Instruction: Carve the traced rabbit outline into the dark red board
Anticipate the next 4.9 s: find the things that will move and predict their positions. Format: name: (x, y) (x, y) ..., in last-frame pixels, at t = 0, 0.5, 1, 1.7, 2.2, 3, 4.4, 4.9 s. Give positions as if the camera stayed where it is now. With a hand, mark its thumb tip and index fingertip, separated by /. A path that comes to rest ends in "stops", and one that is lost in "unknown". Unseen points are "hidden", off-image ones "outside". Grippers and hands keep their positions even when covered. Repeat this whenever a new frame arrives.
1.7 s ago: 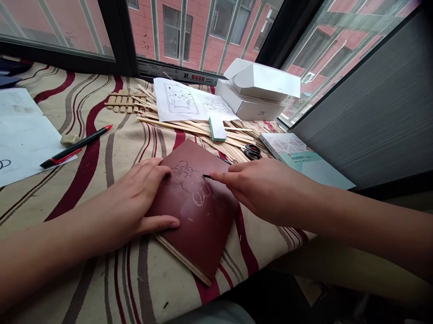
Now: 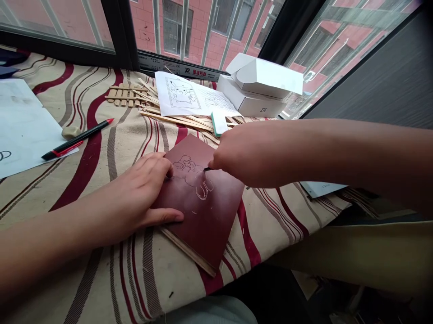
dark red board: (200, 202) (199, 202) (200, 202) (199, 204) (198, 202) (205, 199) stops
left hand: (184, 214)/(171, 182) (184, 212)/(171, 182) (180, 218)/(170, 180) (178, 220)/(171, 176) (175, 234)/(173, 170) (185, 236)/(183, 179) (185, 232)/(189, 178) (176, 230)/(188, 179)

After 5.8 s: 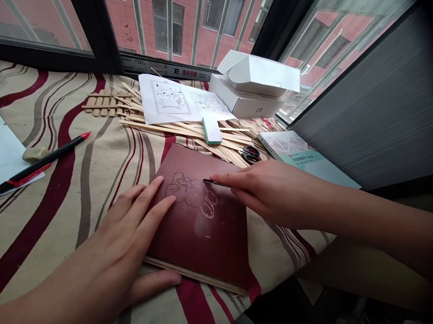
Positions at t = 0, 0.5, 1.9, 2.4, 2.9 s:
wooden-handled carving knife: (214, 182) (213, 183) (204, 181) (205, 182) (208, 179)
left hand: (175, 259)/(175, 201) (177, 261)/(175, 200) (167, 255)/(176, 202) (171, 257)/(176, 203) (173, 262)/(175, 202)
right hand: (232, 187)/(207, 181) (232, 191)/(206, 183) (233, 168)/(232, 177) (215, 153)/(226, 164) (222, 159)/(224, 170)

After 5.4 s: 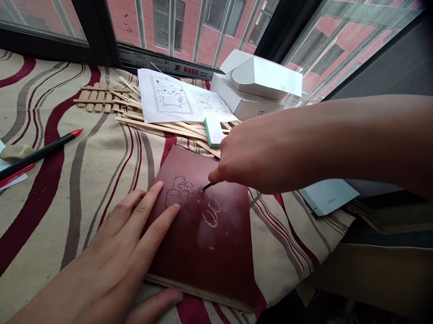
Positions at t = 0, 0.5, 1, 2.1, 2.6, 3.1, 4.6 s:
wooden-handled carving knife: hidden (209, 186) (218, 183) (216, 187) (209, 186) (215, 187) (223, 146)
left hand: (170, 272)/(180, 210) (170, 267)/(180, 209) (168, 266)/(179, 207) (167, 270)/(178, 213) (167, 271)/(177, 212) (171, 273)/(175, 210) (159, 265)/(172, 211)

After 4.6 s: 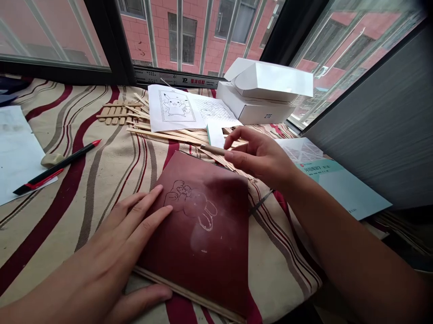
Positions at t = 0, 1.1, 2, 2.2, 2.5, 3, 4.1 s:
wooden-handled carving knife: (218, 151) (205, 174) (203, 174) (205, 175) (204, 174) (201, 175) (212, 167)
left hand: (158, 264)/(169, 212) (168, 272)/(172, 213) (167, 279)/(174, 213) stops
right hand: (219, 158)/(225, 152) (187, 97)/(204, 139) (173, 110)/(195, 141) (179, 110)/(198, 141) (181, 101)/(200, 141) (174, 118)/(189, 139) (200, 116)/(214, 144)

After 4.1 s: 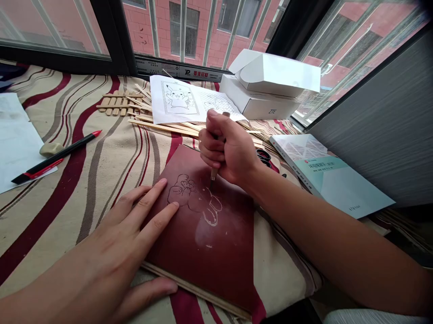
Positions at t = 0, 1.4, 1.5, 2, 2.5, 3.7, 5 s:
wooden-handled carving knife: (217, 159) (223, 152) (223, 153) (227, 153) (215, 144) (217, 144) (205, 145)
right hand: (206, 106)/(221, 135) (211, 100)/(226, 142) (211, 100)/(226, 144) (214, 100)/(225, 153) (189, 102)/(210, 147) (197, 112)/(215, 143) (177, 120)/(200, 141)

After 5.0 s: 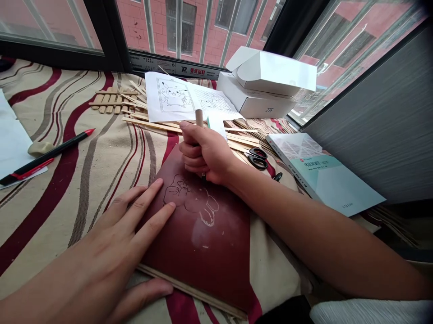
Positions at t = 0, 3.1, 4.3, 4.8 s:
wooden-handled carving knife: (202, 144) hidden (216, 142) (206, 143)

